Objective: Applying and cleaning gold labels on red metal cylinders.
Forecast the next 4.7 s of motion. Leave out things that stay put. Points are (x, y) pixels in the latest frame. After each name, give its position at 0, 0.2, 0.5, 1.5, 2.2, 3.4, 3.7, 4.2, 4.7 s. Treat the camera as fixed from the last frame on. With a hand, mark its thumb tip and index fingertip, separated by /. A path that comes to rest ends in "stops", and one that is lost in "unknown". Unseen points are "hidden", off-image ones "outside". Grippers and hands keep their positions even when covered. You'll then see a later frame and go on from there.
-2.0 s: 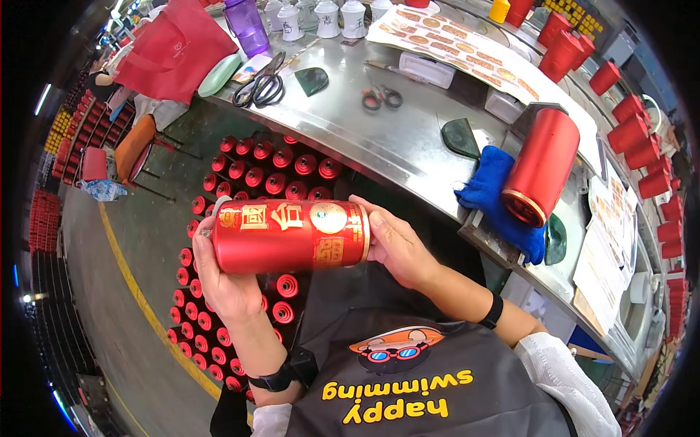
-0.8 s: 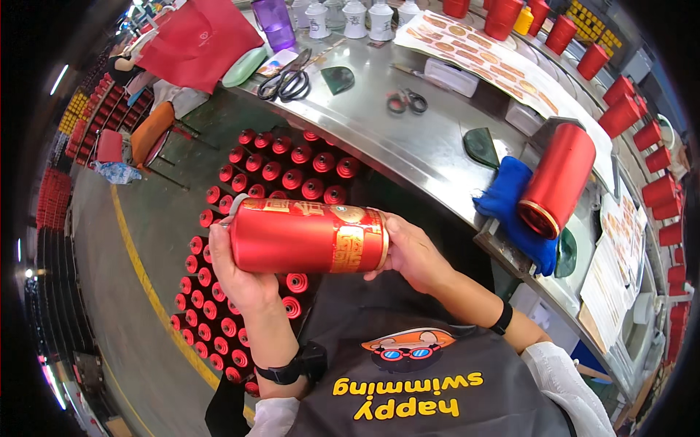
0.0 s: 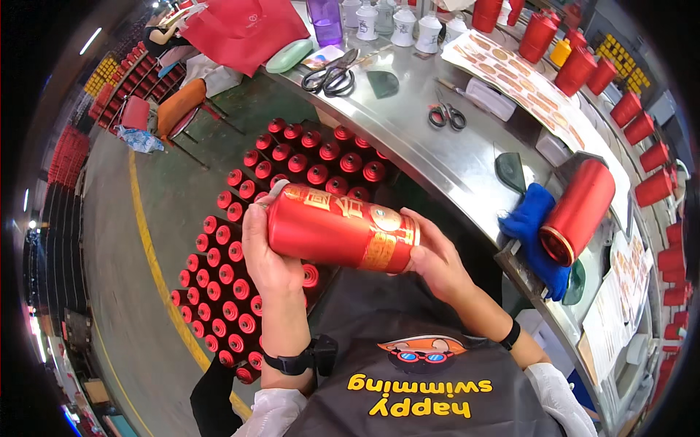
left hand: (252, 210)/(269, 196) (251, 206)/(271, 187) (255, 209)/(275, 183) (246, 214)/(269, 191) (239, 224)/(262, 204) (258, 205)/(278, 188) (280, 195)/(294, 191) (271, 195)/(285, 193) (263, 192)/(279, 190)
right hand: (411, 250)/(403, 211) (405, 270)/(412, 206) (406, 280)/(415, 213) (399, 287)/(410, 231) (396, 290)/(406, 235) (416, 225)/(370, 260) (420, 228)/(379, 249) (411, 231)/(374, 255) (413, 226)/(371, 262)

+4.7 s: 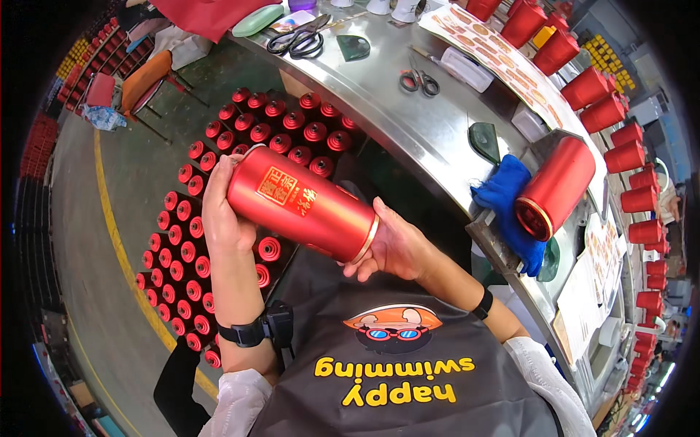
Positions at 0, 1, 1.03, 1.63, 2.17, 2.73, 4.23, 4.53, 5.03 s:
red metal bottle with gold labels: (302, 205) (291, 210) (289, 210) (239, 183) (219, 210) (243, 234) hidden hidden hidden
green plastic scraper: (549, 262) (549, 262) (549, 262) hidden hidden hidden (535, 267) (532, 274) (593, 327)
left hand: (219, 159)/(236, 156) (215, 168)/(226, 173) (214, 169)/(225, 174) (173, 156)/(180, 155) (214, 202)/(206, 204) (242, 232)/(235, 232) (482, 210)/(495, 194) (492, 209)/(510, 212) (499, 213)/(510, 168)
right hand: (379, 194)/(334, 233) (360, 196)/(316, 236) (359, 196)/(315, 236) (320, 164)/(282, 210) (361, 176)/(344, 193) (402, 216)/(397, 209) (549, 260)/(562, 250) (551, 270)/(558, 260) (603, 319)/(613, 304)

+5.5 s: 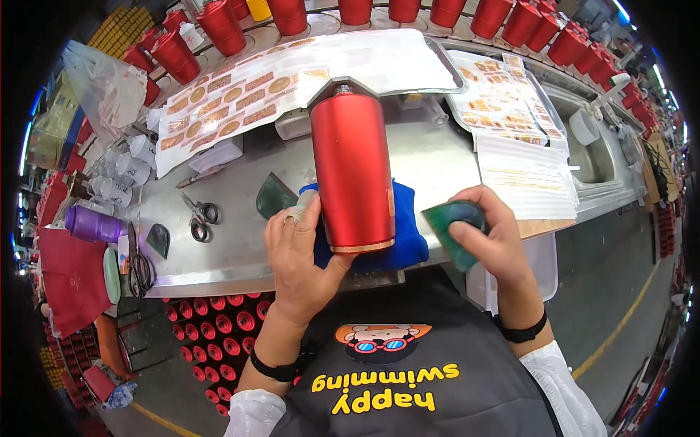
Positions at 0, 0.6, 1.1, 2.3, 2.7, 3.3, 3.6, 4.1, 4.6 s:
green plastic scraper: (455, 231) (374, 269) (385, 257) (379, 267) (377, 264) (383, 258) (379, 273) (384, 254) (380, 271)
right hand: (453, 230)/(449, 206) (409, 278)/(391, 273) (407, 274)/(391, 268) (405, 269)/(402, 265) (404, 273)/(395, 266) (410, 273)/(396, 264) (411, 280)/(396, 270) (412, 271)/(397, 259) (411, 271)/(398, 260)

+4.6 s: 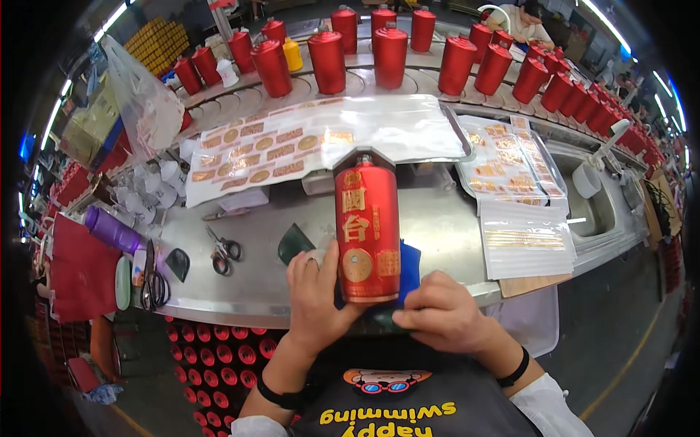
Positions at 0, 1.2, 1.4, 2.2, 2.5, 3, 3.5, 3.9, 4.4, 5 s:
red metal bottle with gold labels: (367, 232) (364, 242) (364, 244) (353, 240) stops
left hand: (375, 298)/(332, 240) (370, 309)/(327, 256) (368, 309)/(328, 257) unknown
right hand: (412, 321)/(402, 310) (526, 141)/(517, 136) (531, 151)/(520, 150) (561, 202)/(551, 193) (559, 204)/(554, 195) (552, 195)/(558, 203) (558, 192)/(560, 198) stops

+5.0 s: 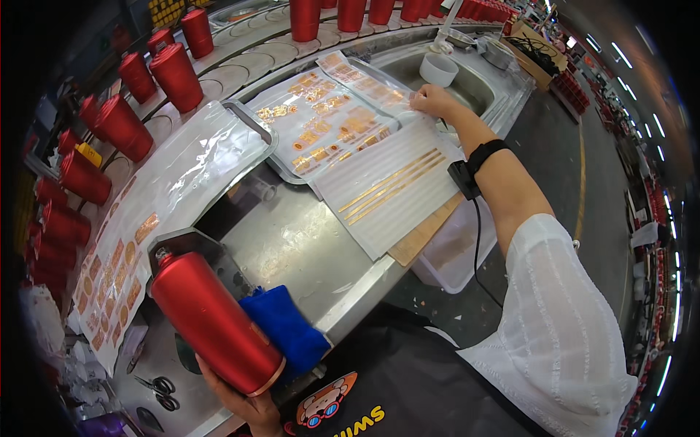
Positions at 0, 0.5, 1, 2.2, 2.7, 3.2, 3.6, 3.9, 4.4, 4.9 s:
green plastic scraper: hidden hidden hidden hidden (203, 283) (218, 276) (229, 271) (229, 268) (259, 276) (272, 345)
gold label decal: (411, 111) (414, 111) (366, 84) (213, 284) (209, 306) (217, 305) (214, 306) (212, 303) stops
left hand: (255, 386)/(196, 355) (257, 386)/(195, 356) (258, 387)/(197, 356) (285, 362)/(208, 340) (198, 318)/(169, 288) (183, 310)/(171, 283) (185, 307)/(170, 283) (192, 307)/(169, 281) stops
right hand: (409, 101)/(417, 104) (414, 93)/(420, 93) (361, 76)/(366, 69) (216, 265)/(216, 254) (192, 293)/(191, 283) (209, 286)/(219, 272) (207, 295)/(218, 273) (204, 288)/(216, 271) (246, 272)/(231, 234) (261, 333)/(246, 309)

